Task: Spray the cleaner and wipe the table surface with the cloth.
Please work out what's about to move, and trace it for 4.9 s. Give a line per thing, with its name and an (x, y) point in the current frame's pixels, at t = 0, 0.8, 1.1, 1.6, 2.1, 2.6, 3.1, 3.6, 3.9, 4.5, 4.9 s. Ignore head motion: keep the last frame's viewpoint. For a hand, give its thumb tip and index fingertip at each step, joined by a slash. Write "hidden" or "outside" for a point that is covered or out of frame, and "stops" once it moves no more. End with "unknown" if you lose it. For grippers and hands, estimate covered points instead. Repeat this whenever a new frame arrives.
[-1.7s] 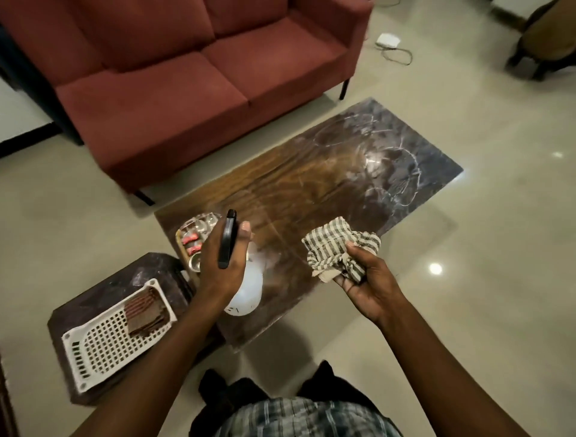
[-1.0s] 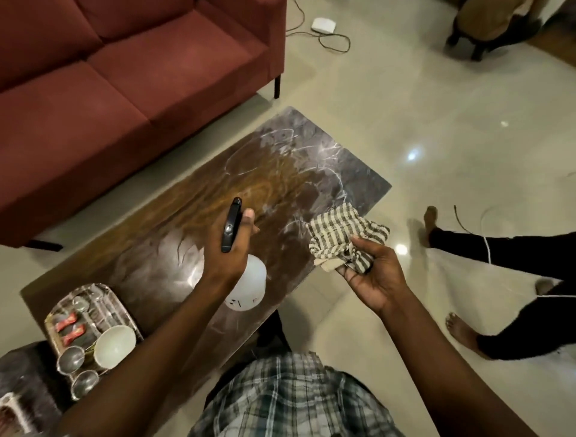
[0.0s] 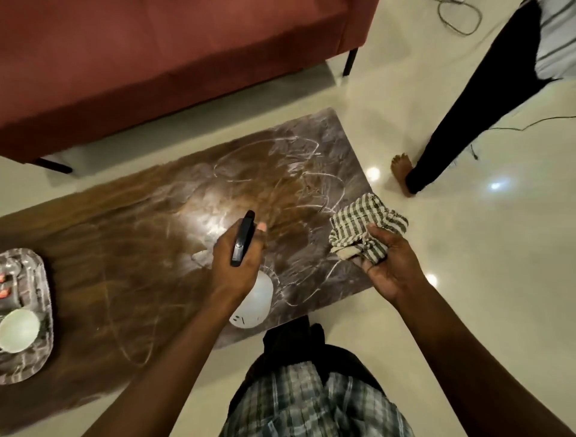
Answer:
white spray bottle with black nozzle: (248, 272) (314, 181) (318, 180) (312, 170) (308, 165) (311, 175) (333, 206) (336, 220) (338, 223) (345, 233) (344, 250)
green and white checked cloth: (366, 229) (385, 149) (382, 132) (338, 106) (325, 117) (324, 116) (329, 130) (330, 162) (330, 139) (341, 175) (342, 162)
left hand: (262, 218)/(263, 237) (326, 149)/(320, 167) (329, 153)/(324, 165) (322, 142)/(321, 155) (319, 144)/(315, 157) (323, 154)/(315, 171) (346, 182)/(336, 201) (350, 196)/(340, 214) (352, 198)/(344, 214) (359, 209)/(349, 230) (356, 225)/(350, 239)
right hand: (367, 228)/(368, 218) (384, 151)/(384, 140) (381, 135)/(380, 125) (338, 112)/(335, 99) (323, 132)/(317, 112) (322, 138)/(309, 123) (332, 145)/(317, 133) (339, 179)/(322, 166) (329, 159)/(315, 142) (348, 194)/(330, 177) (338, 182)/(326, 161)

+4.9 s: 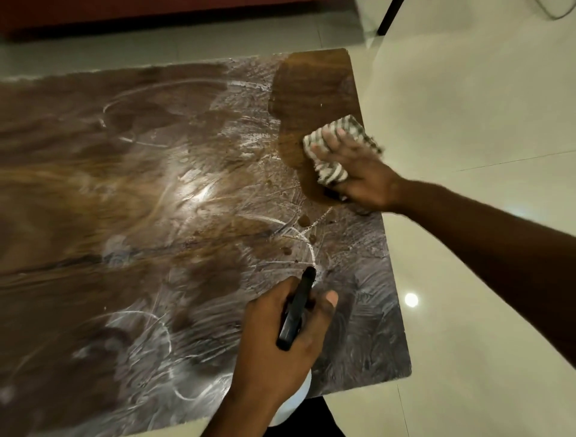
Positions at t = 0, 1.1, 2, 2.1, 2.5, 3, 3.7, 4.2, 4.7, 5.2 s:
white spray bottle with black nozzle: (291, 348) outside outside outside outside outside outside outside (173, 365) (186, 312)
green and white checked cloth: (340, 149) (353, 225) (385, 298) (378, 296) (395, 357) (314, 365) (319, 288) (275, 318) (252, 319) (261, 211)
left hand: (333, 295)/(313, 317) (346, 397)/(320, 410) outside outside outside outside (214, 428)/outside (204, 372)/(190, 398) (217, 296)/(202, 333) (221, 249)/(215, 275)
right hand: (325, 184)/(313, 141) (338, 270)/(324, 225) (397, 330)/(371, 292) (380, 333)/(360, 289) (399, 387)/(374, 348) (340, 399)/(292, 370) (315, 319)/(291, 277) (289, 358)/(251, 326) (262, 358)/(224, 339) (252, 256)/(228, 207)

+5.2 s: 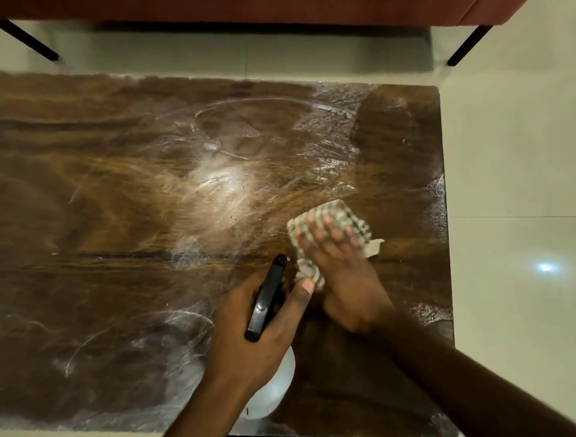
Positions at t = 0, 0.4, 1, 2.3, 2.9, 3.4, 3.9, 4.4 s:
white spray bottle with black nozzle: (265, 339) (276, 291) (261, 236) (256, 215) (221, 230) (177, 244) (136, 240) (115, 292)
green and white checked cloth: (330, 239) (388, 168) (386, 124) (398, 90) (374, 117) (312, 89) (238, 107) (245, 219)
left hand: (310, 284)/(290, 303) (319, 237)/(295, 268) (298, 189)/(284, 210) (296, 167)/(280, 195) (257, 177)/(244, 204) (215, 190)/(205, 214) (174, 188)/(167, 215) (162, 240)/(150, 274)
right hand: (313, 282)/(298, 230) (372, 202)/(360, 158) (366, 154)/(361, 110) (365, 114)/(376, 78) (335, 136)/(346, 100) (284, 112)/(291, 72) (244, 134)/(230, 93) (259, 252)/(219, 219)

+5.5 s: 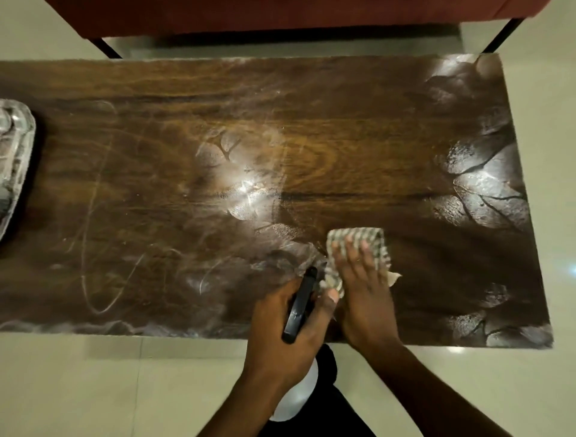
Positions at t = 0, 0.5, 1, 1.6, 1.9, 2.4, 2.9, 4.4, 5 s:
white spray bottle with black nozzle: (295, 345) (290, 417) (267, 434) (225, 427) (205, 408) (175, 384) (162, 327) (191, 159) (171, 134)
green and white checked cloth: (357, 258) (421, 304) (405, 306) (342, 286) (293, 279) (346, 247) (308, 231) (327, 79) (286, 71)
left hand: (332, 293)/(320, 325) (329, 358)/(310, 388) (306, 385)/(290, 400) (265, 374)/(257, 392) (247, 346)/(236, 375) (218, 321)/(205, 352) (207, 276)/(186, 307) (220, 114)/(219, 148) (201, 86)/(198, 123)
right hand: (331, 301)/(331, 253) (389, 320)/(411, 284) (393, 337)/(388, 291) (348, 314)/(333, 274) (268, 310)/(273, 267) (313, 268)/(330, 232) (304, 265)/(293, 220) (306, 103)/(312, 74) (279, 92)/(278, 65)

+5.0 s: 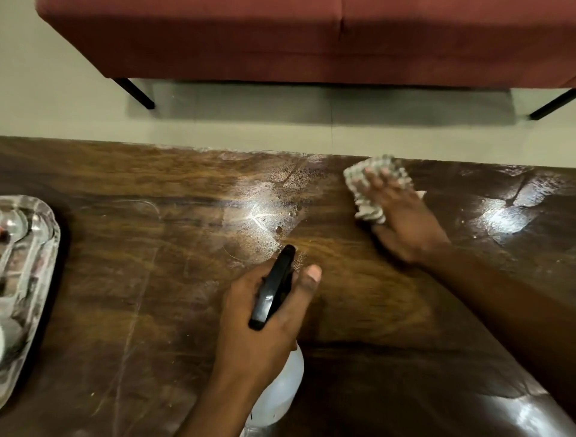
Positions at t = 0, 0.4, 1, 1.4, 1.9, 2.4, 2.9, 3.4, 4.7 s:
white spray bottle with black nozzle: (272, 336) (248, 332) (216, 361) (208, 410) outside outside outside outside outside
green and white checked cloth: (379, 187) (264, 227) (246, 246) (357, 231) (320, 242) (262, 332) outside outside outside
left hand: (317, 269)/(299, 299) (286, 263)/(272, 300) (257, 291)/(243, 326) (259, 340)/(233, 381) (220, 393)/outside outside outside outside outside
right hand: (370, 211)/(366, 174) (286, 255)/(254, 224) (273, 273)/(240, 243) (317, 258)/(332, 216) (297, 271)/(302, 226) (274, 364)/(251, 322) outside outside outside

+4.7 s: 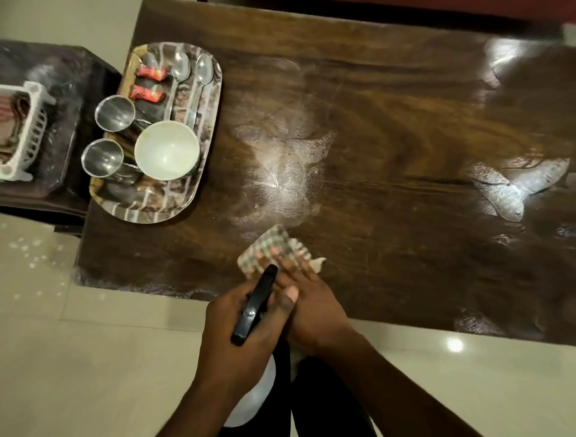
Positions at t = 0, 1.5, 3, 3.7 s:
white spray bottle with black nozzle: (249, 347) (254, 241) (271, 148) (219, 291)
green and white checked cloth: (278, 255) (282, 169) (328, 14) (271, 183)
left hand: (292, 293)/(282, 313) (290, 163)/(273, 189) (297, 56)/(278, 97) (249, 243)/(232, 221)
right hand: (268, 305)/(258, 262) (303, 187)/(280, 159) (304, 36)/(311, 5) (253, 230)/(242, 189)

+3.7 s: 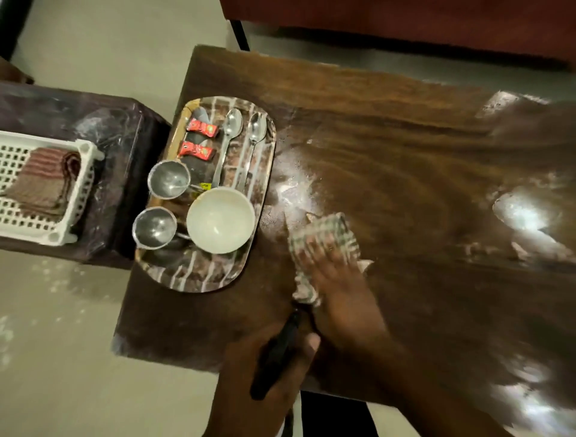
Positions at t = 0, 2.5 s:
white spray bottle with black nozzle: (275, 383) (187, 370)
green and white checked cloth: (325, 252) (292, 300)
right hand: (305, 304)/(294, 258) (257, 353)/(267, 288)

